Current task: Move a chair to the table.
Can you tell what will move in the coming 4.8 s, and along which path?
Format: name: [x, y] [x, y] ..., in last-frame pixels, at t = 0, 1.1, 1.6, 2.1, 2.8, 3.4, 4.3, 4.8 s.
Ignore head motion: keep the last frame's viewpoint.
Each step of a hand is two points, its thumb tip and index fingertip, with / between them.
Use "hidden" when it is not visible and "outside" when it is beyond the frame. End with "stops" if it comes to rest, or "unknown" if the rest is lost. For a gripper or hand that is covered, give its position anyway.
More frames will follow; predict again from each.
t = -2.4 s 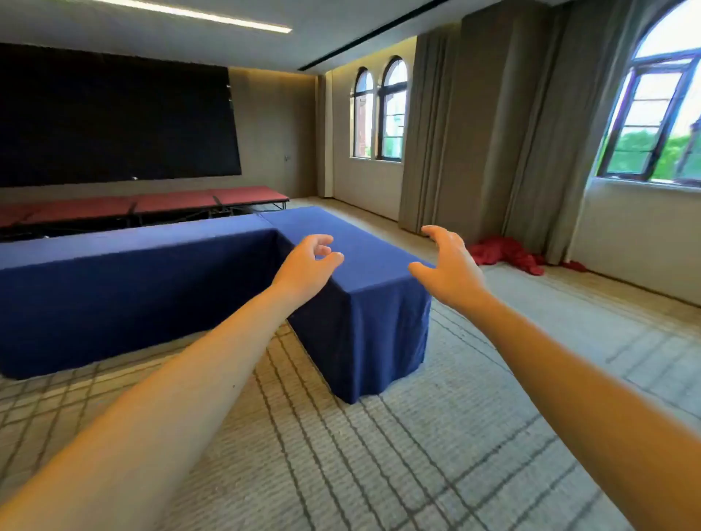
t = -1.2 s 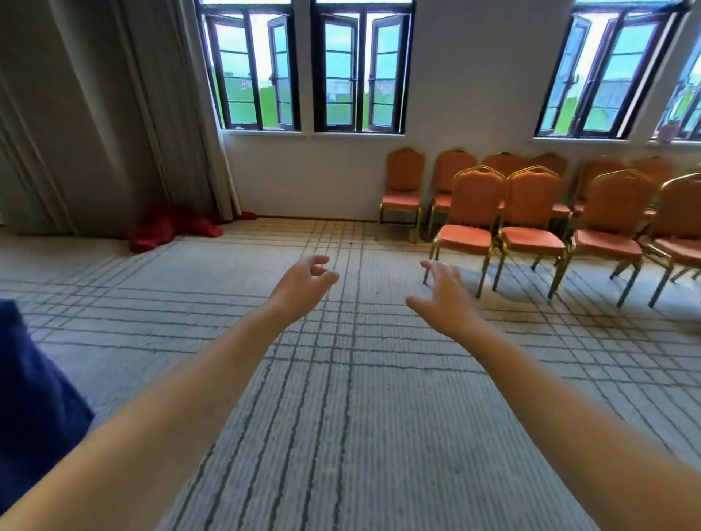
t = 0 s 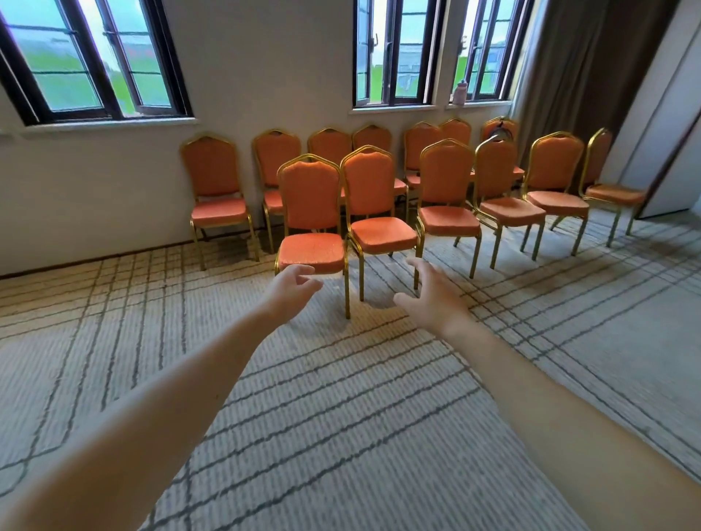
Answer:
left hand: [322, 279]/[313, 270] [331, 194]/[328, 196] [310, 198]/[304, 202] [291, 206]/[285, 212] [296, 247]/[292, 253] [293, 261]/[292, 271] [292, 254]/[297, 266] [288, 247]/[295, 265]
right hand: [396, 293]/[407, 256] [363, 192]/[363, 184] [335, 190]/[332, 185] [312, 190]/[307, 188] [303, 223]/[299, 224] [299, 236]/[298, 235] [299, 237]/[301, 239] [294, 228]/[296, 229]

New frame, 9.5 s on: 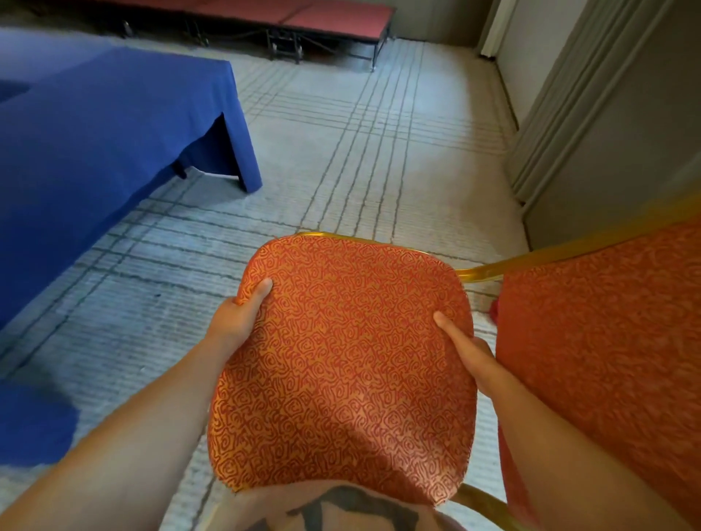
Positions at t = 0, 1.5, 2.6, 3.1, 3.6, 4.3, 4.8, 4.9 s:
orange banquet chair with gold frame: [389, 361] [383, 107] [331, 40] [294, 30] [242, 7] [180, 0] outside outside
left hand: [267, 279]/[259, 301] [335, 55]/[322, 83] [289, 10]/[284, 29] [255, 4]/[252, 24] outside outside outside outside
right hand: [433, 312]/[437, 329] [401, 83]/[407, 103] [340, 15]/[345, 34] [301, 10]/[306, 30] outside/[252, 8] outside/[187, 1] outside outside

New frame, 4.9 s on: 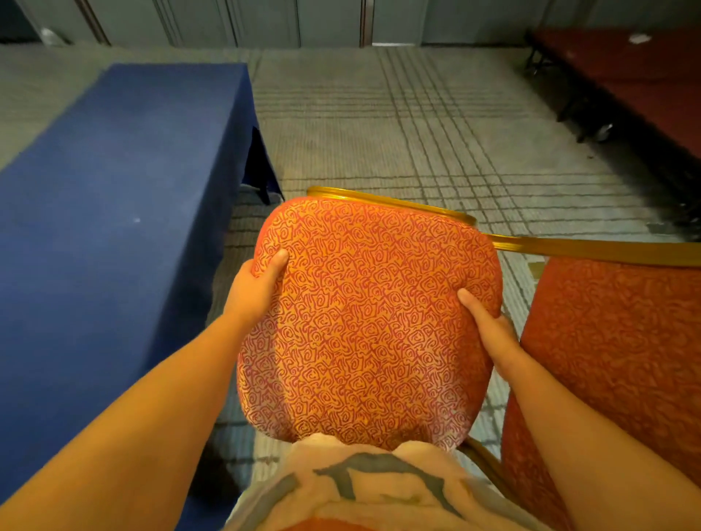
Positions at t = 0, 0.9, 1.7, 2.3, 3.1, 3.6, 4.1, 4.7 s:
orange banquet chair with gold frame: [411, 326] [364, 156] [330, 123] [331, 167] [330, 176] stops
left hand: [284, 249]/[282, 260] [288, 111]/[286, 132] [272, 96]/[272, 115] [280, 152]/[276, 167] [282, 158]/[278, 171] [291, 135]/[291, 142] [308, 75]/[309, 73] [338, 65]/[341, 67]
right hand: [457, 292]/[463, 303] [388, 131]/[394, 149] [342, 101]/[349, 113] [340, 147]/[346, 157] [343, 160]/[356, 169] [336, 140]/[338, 137] [347, 95]/[353, 92] [360, 80]/[359, 79]

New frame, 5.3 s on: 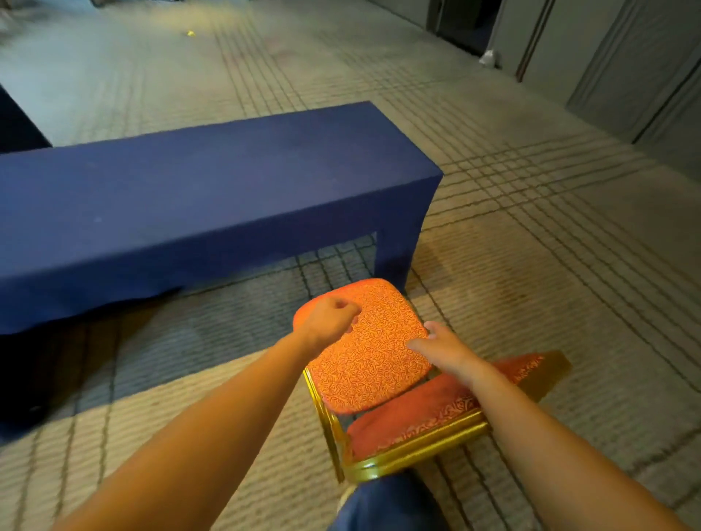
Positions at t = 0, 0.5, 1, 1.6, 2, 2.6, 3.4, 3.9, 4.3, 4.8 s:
orange banquet chair with gold frame: [372, 361] [372, 361] [375, 357] [369, 351] [365, 342] [343, 293] [348, 270] [345, 269] [344, 259] [344, 259]
left hand: [357, 307]/[359, 317] [352, 363]/[352, 372] [368, 412]/[356, 422] [359, 401]/[348, 429] [350, 384]/[348, 417] [315, 305]/[310, 329] [295, 232]/[281, 252] [305, 234]/[290, 253] [315, 198]/[314, 209] [376, 112]/[376, 111]
right hand: [406, 340]/[417, 324] [428, 358]/[430, 341] [459, 373]/[462, 365] [455, 352]/[474, 364] [448, 335]/[474, 347] [404, 272]/[426, 287] [368, 211]/[378, 218] [365, 212]/[376, 221] [358, 182]/[361, 188] [412, 111]/[413, 104]

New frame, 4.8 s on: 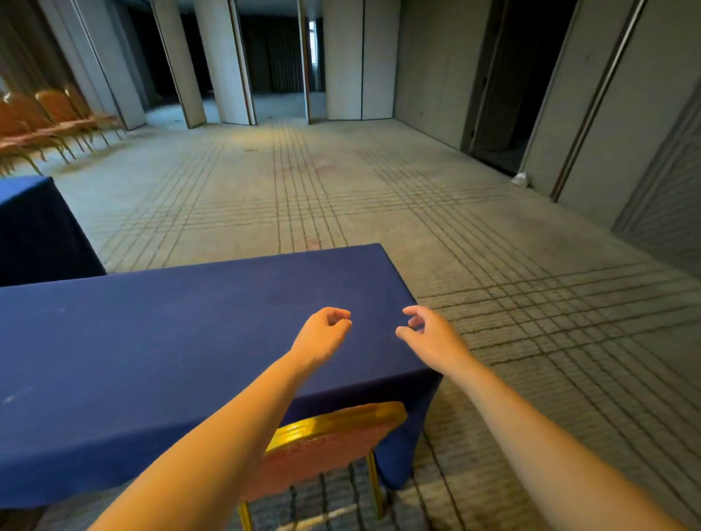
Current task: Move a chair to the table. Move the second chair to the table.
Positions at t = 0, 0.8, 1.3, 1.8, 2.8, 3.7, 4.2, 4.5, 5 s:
left hand: [345, 322]/[350, 316] [500, 145]/[486, 138] [457, 91]/[447, 87] [414, 87]/[407, 83] [304, 83]/[297, 83] [246, 79]/[240, 79] [203, 79]/[198, 79] [183, 81]/[178, 82] [149, 78]/[144, 79]
right hand: [395, 324]/[402, 308] [559, 139]/[552, 122] [508, 101]/[505, 85] [448, 90]/[450, 79] [329, 84]/[326, 77] [263, 82]/[260, 76] [220, 83]/[218, 77] [199, 83]/[197, 78] [164, 79]/[161, 75]

